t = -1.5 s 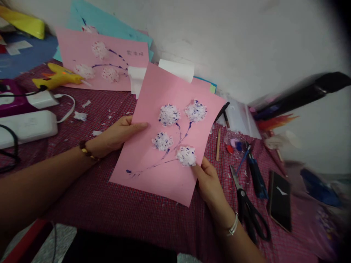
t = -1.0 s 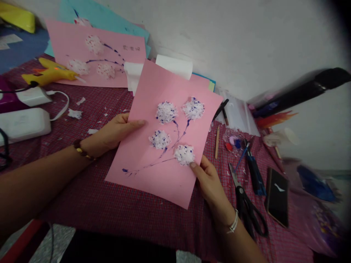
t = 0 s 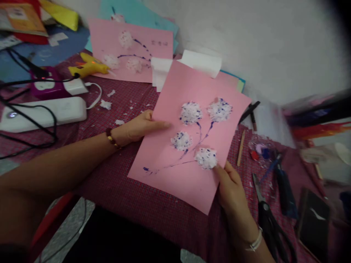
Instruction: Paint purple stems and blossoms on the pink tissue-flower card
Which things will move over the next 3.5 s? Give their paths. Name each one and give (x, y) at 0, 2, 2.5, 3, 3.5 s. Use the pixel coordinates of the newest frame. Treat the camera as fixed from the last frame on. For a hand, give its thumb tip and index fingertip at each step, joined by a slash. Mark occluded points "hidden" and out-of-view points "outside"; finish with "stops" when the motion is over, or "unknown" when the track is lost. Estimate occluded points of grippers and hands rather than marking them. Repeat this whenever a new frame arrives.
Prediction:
pink card with four purple-dotted tissue flowers: (188, 137) (172, 112) (180, 125) (185, 127) (187, 127)
black marker with purple-blue tip: (248, 112) (248, 112) (248, 112) (246, 111) outside
right hand: (212, 162)/(208, 153) (231, 160)/(212, 150) (246, 150)/(241, 143) (243, 112)/(250, 110) (340, 155)/outside

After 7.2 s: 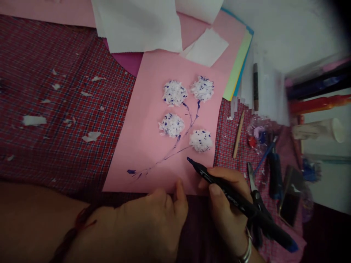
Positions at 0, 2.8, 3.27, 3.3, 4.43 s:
black marker with purple-blue tip: (241, 203) (268, 233) (236, 210) (236, 209) (229, 212)
left hand: (176, 219)/(184, 198) (165, 222)/(182, 202) (172, 222)/(185, 200) (172, 222)/(185, 200) unknown
right hand: (211, 185)/(210, 173) (230, 206)/(222, 186) (204, 185)/(205, 182) (204, 184)/(205, 182) (199, 185)/(199, 184)

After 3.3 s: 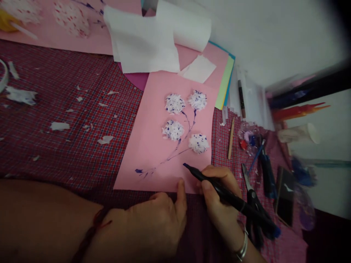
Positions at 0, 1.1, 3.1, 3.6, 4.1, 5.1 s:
pink card with four purple-dotted tissue flowers: (171, 131) (171, 131) (175, 138) (199, 171) (192, 161) (192, 161)
black marker with purple-blue tip: (232, 199) (227, 201) (260, 207) (287, 203) (337, 194) (201, 104)
right hand: (204, 181)/(204, 178) (200, 181)/(200, 179) (236, 195)/(225, 177) unknown

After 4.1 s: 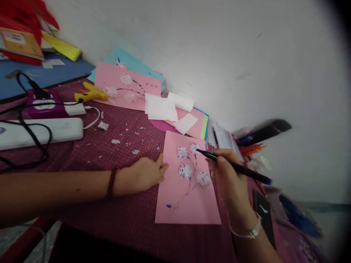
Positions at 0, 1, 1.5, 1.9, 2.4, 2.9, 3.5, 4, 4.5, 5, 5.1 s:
pink card with four purple-dotted tissue flowers: (186, 176) (186, 176) (186, 176) (186, 176) (189, 174) (187, 138) (187, 132) stops
black marker with purple-blue tip: (234, 167) (190, 137) (211, 134) (248, 212) (237, 205) (230, 172) (210, 171) stops
left hand: (160, 176)/(165, 166) (154, 175)/(167, 172) (152, 174)/(164, 173) (158, 169)/(163, 161) (179, 161)/(170, 162) (176, 134)/(175, 130) (180, 183)/(186, 181) (180, 181)/(187, 178) stops
right hand: (218, 159)/(215, 156) (180, 136)/(179, 135) (198, 132)/(197, 131) (238, 203)/(233, 198) (228, 197)/(224, 193) (222, 164)/(219, 162) (199, 163)/(199, 163) (198, 164)/(199, 162) (199, 165)/(199, 163) (198, 166)/(198, 166) (198, 167)/(198, 166)

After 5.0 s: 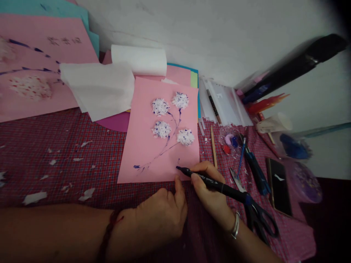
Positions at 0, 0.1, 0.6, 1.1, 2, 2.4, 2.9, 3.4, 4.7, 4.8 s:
black marker with purple-blue tip: (213, 183) (214, 183) (215, 182) (221, 183) (221, 183) (222, 184) (221, 183) (222, 185) (232, 174) (233, 173)
left hand: (173, 207)/(184, 191) (173, 207)/(183, 191) (172, 206)/(183, 191) (173, 206)/(183, 192) (174, 205)/(183, 191) (172, 205)/(182, 192) (174, 206)/(183, 192) (173, 205)/(182, 191) (160, 183)/(162, 190) (164, 192)/(166, 191)
right hand: (194, 173)/(194, 175) (195, 173)/(194, 174) (196, 171)/(195, 170) (199, 169)/(198, 169) (200, 170)/(199, 171) stops

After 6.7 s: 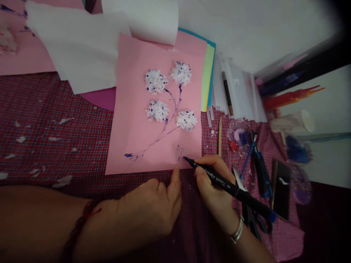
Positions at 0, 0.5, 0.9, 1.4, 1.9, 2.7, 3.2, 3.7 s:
black marker with purple-blue tip: (230, 188) (231, 186) (235, 186) (239, 184) (241, 186) (232, 191) (235, 175) (233, 173)
right hand: (198, 169)/(196, 166) (199, 171)/(196, 170) (201, 169)/(198, 168) (206, 167)/(204, 166) (206, 172)/(206, 171) (199, 175)/(199, 172) (207, 160)/(209, 157) (207, 160)/(208, 157)

